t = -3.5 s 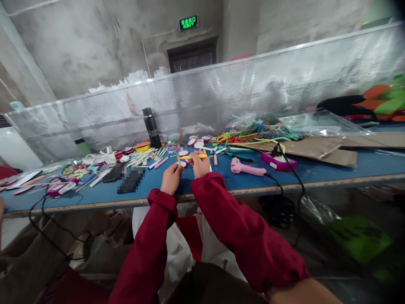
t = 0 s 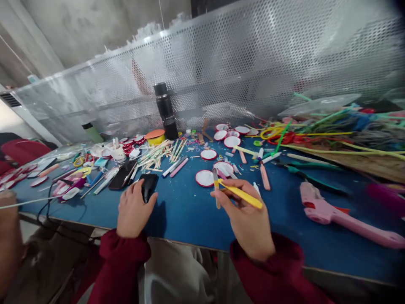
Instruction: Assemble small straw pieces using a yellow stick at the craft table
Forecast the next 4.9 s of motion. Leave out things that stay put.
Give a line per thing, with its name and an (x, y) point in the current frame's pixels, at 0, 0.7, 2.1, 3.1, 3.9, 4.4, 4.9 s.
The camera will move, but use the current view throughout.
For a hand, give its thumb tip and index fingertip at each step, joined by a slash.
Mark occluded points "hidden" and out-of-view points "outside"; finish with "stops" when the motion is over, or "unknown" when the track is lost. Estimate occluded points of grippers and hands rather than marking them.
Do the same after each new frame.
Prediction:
left hand: (156, 191)/(147, 179) (153, 185)/(147, 172) (148, 203)/(135, 184) (158, 187)/(146, 170) (124, 224)/(137, 202) (113, 198)/(114, 177) (106, 215)/(114, 192)

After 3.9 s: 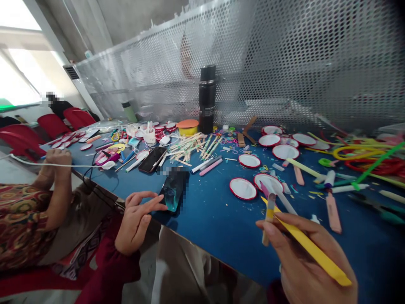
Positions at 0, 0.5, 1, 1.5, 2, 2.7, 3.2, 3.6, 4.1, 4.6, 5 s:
left hand: (151, 213)/(164, 195) (145, 185)/(147, 163) (137, 201)/(145, 178) (143, 206)/(148, 180) (157, 194)/(156, 166) (152, 196)/(147, 166) (165, 188)/(158, 157) (172, 179)/(171, 156) (144, 197)/(144, 163) (153, 200)/(150, 165) (149, 200)/(143, 165)

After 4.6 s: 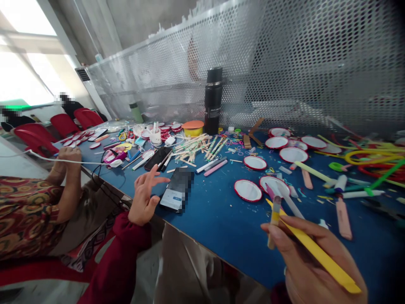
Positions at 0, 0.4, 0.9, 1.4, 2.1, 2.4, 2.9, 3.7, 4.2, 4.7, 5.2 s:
yellow marker pen: (313, 247) (312, 247) (319, 249) (321, 239) (330, 247) (325, 236) (341, 237) (334, 249) (336, 253) (335, 254) (333, 252)
small flat stick with yellow band: (275, 221) (274, 222) (274, 220) (282, 214) (259, 206) (266, 209) (267, 209) (263, 208) (265, 209) stops
left hand: (159, 197)/(156, 164) (155, 197)/(150, 164) (247, 240)/(250, 225) (283, 226)/(279, 245) (269, 223)/(269, 224) (274, 225)/(274, 230) (271, 222)/(275, 230) (271, 224)/(276, 229) (272, 227)/(278, 233) (272, 227)/(279, 226) (272, 227)/(278, 234)
right hand: (273, 225)/(280, 221) (272, 223)/(280, 220) (271, 223)/(282, 218) (281, 218)/(288, 215) (325, 233)/(302, 220) (306, 219)/(300, 214) (320, 217)/(319, 219) (314, 230)/(313, 224) (322, 236)/(315, 230) (320, 235)/(314, 230) (315, 234)/(311, 228)

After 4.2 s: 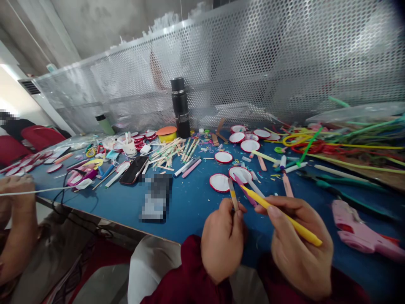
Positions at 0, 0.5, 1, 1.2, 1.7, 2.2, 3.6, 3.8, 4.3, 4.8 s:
right hand: (271, 205)/(267, 201) (269, 205)/(266, 202) (267, 205)/(265, 201) (268, 205)/(266, 202) (266, 205)/(268, 205) (271, 208)/(268, 214) (271, 208)/(267, 212) stops

